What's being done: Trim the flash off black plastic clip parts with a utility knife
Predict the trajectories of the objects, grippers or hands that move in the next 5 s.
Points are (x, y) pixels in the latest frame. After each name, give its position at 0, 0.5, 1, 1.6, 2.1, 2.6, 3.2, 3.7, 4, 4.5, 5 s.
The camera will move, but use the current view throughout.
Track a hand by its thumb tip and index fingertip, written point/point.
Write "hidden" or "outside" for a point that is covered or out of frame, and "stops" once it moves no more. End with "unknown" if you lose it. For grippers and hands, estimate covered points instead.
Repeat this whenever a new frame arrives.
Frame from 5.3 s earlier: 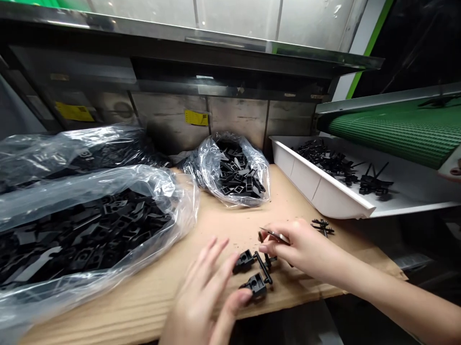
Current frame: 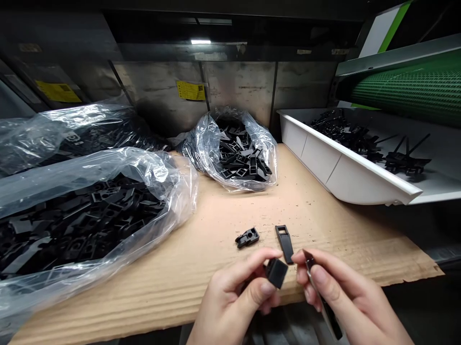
utility knife: (322, 295) (309, 281) (299, 269) (294, 265) (296, 275) (300, 281) (315, 292) (329, 302) (336, 298) (343, 313) (328, 338)
black plastic clip body: (276, 272) (274, 269) (275, 268) (275, 268) (279, 275) (282, 278) (281, 278) (287, 278) (288, 279) (293, 290) (295, 294)
left hand: (277, 284)/(285, 260) (276, 273)/(292, 264) (279, 274)/(290, 267) (279, 275)/(290, 267) (280, 277)/(295, 271) (281, 281)/(299, 278) (272, 280)/(294, 275) (271, 283)/(289, 269) (270, 287)/(289, 273) (277, 297)/(297, 287) (282, 289)/(303, 284)
right hand: (303, 272)/(289, 267) (307, 282)/(295, 273) (308, 281)/(296, 269) (310, 281)/(293, 267) (303, 285)/(290, 293) (304, 295)/(295, 305) (315, 302)/(300, 308) (307, 286)/(302, 292) (312, 289)/(303, 270) (309, 294)/(305, 313) (307, 315)/outside

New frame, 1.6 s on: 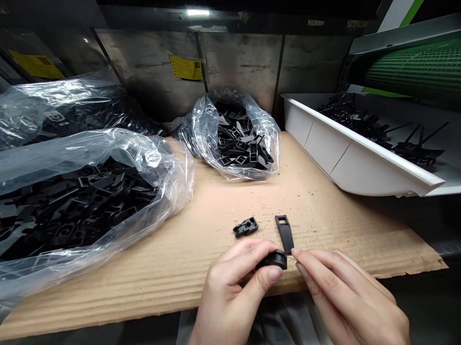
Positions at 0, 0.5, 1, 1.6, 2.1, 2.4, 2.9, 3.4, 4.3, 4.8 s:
utility knife: (294, 257) (295, 267) (299, 272) (315, 284) (330, 295) (337, 291) (344, 306) (327, 330) (334, 274) (316, 272)
black plastic clip body: (274, 260) (277, 266) (281, 270) (279, 270) (286, 270) (287, 271) (292, 281) (294, 286) (283, 273) (283, 264)
left hand: (278, 267)/(291, 260) (279, 269)/(296, 264) (279, 273)/(299, 271) (270, 271)/(294, 268) (269, 274)/(289, 261) (268, 277)/(288, 265) (274, 288)/(296, 279) (280, 280)/(304, 277) (287, 282)/(298, 275) (281, 272)/(295, 261)
right hand: (310, 272)/(293, 259) (302, 277)/(289, 285) (304, 287)/(294, 297) (315, 294)/(298, 300) (306, 278)/(301, 284) (312, 281)/(303, 261) (308, 286)/(304, 304) (307, 308)/outside (306, 249)/(315, 279) (320, 290)/(298, 260)

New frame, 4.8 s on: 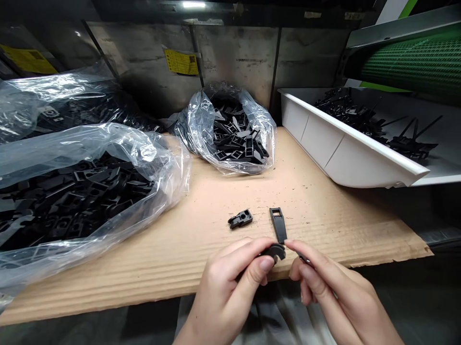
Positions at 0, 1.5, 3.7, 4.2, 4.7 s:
utility knife: (305, 260) (331, 264) hidden hidden (298, 255)
black plastic clip body: (241, 219) (241, 219) (241, 219) (274, 250) (274, 257)
left hand: (271, 259)/(285, 249) (286, 267)/(278, 299) (238, 218)/(235, 213) (272, 258)/(283, 248) (275, 264)/(288, 255)
right hand: (309, 276)/(287, 248) (299, 286)/(307, 296) unknown

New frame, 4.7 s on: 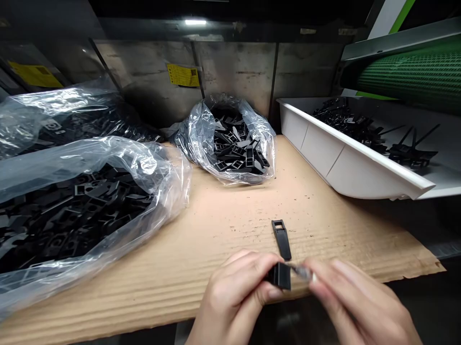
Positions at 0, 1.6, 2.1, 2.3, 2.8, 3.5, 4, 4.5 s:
utility knife: (304, 273) (305, 274) (291, 268) (289, 269) (292, 278) (304, 318) (304, 286) outside
black plastic clip body: (279, 276) (262, 266) (266, 269) (267, 269) (273, 278) (274, 279) (284, 290) (283, 290)
left hand: (280, 285)/(294, 275) (269, 273)/(273, 258) (269, 270)/(282, 265) (270, 272)/(285, 267) (272, 280)/(291, 271) (269, 284)/(292, 275) (269, 296)/(292, 283) (274, 295)/(294, 286)
right hand: (322, 277)/(306, 261) (311, 284)/(298, 270) (303, 282)/(285, 265) (301, 285)/(282, 267) (301, 290)/(275, 278) (305, 328)/(296, 336) (311, 297)/(303, 317) outside

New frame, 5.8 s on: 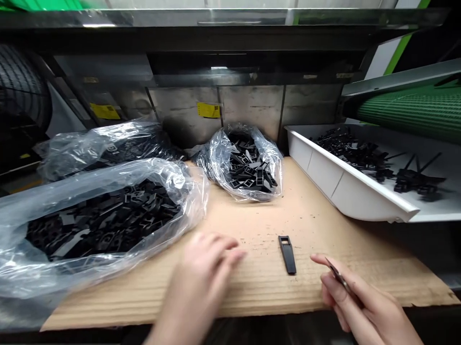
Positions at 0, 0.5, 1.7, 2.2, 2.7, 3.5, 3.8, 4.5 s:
utility knife: hidden hidden (320, 259) (301, 253) (299, 265) (294, 291) (293, 291) (331, 288)
flat black clip lever with square hole: (287, 254) (281, 263) (285, 268) (265, 268) (265, 278) stops
left hand: (237, 244)/(236, 244) (271, 266)/(282, 252) (276, 279)/(284, 275) (261, 269)/(269, 259) (259, 266)/(266, 283) (261, 269)/(266, 288) stops

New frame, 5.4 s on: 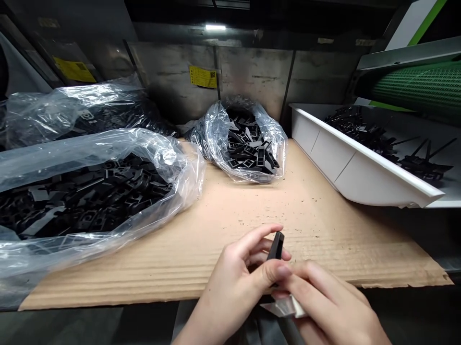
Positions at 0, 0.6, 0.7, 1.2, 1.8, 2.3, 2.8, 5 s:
utility knife: (292, 307) (292, 259) (292, 246) (294, 262) (317, 254) (305, 281) (308, 294) outside
flat black clip lever with square hole: (275, 250) (277, 251) (279, 257) (276, 253) (275, 265) (272, 277) (270, 274) hidden
left hand: (287, 256)/(282, 227) (277, 252)/(287, 268) (279, 256)/(287, 276) (276, 254)/(282, 272) (271, 251)/(283, 279) (269, 256)/(270, 297) (265, 256)/(269, 291) unknown
right hand: (293, 291)/(274, 281) (297, 271)/(285, 257) (300, 261)/(288, 248) (302, 277)/(289, 260) (325, 260)/(310, 262) (289, 271)/(302, 306) (315, 303)/(291, 283) (451, 129)/(419, 142)

